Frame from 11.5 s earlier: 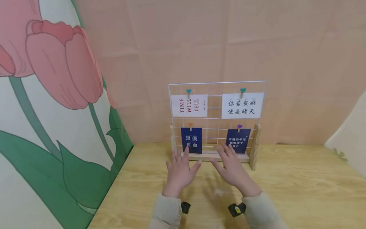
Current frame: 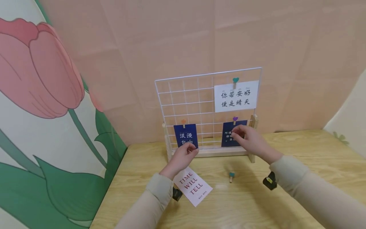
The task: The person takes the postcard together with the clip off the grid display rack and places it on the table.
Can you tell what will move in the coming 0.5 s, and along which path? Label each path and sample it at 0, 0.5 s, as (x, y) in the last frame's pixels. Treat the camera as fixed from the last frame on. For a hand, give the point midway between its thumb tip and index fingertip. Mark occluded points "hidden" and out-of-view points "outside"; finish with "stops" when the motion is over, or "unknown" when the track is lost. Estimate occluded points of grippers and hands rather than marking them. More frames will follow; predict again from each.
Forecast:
left hand: (204, 150) (214, 139)
right hand: (239, 134) (245, 108)

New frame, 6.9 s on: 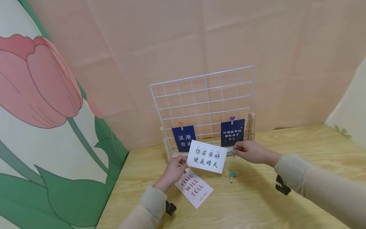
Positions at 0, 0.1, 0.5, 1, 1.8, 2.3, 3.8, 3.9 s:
white postcard with Chinese text: (206, 156) (206, 159) (201, 166) (200, 171) (200, 181) stops
teal heart clip: (233, 153) (233, 156) (232, 167) (233, 175) (233, 177) stops
left hand: (194, 164) (194, 166) (189, 172) (188, 178) (187, 186) (187, 181) (189, 146) (188, 145)
right hand: (240, 154) (240, 157) (238, 168) (239, 174) (240, 176) (240, 174) (203, 125) (202, 125)

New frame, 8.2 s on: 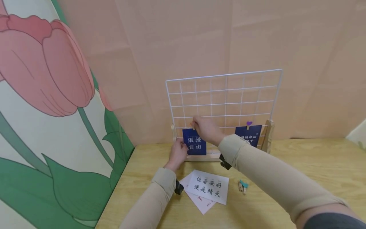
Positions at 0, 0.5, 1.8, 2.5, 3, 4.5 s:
navy postcard with four large characters: (194, 142) (195, 143) (196, 176) (195, 189) (196, 191) (198, 193)
orange heart clip: (193, 125) (200, 124) (230, 172) (234, 183) (234, 185) (234, 189)
left hand: (192, 145) (193, 145) (195, 168) (195, 179) (196, 182) (211, 164)
right hand: (199, 126) (206, 126) (236, 174) (242, 186) (241, 188) (244, 167)

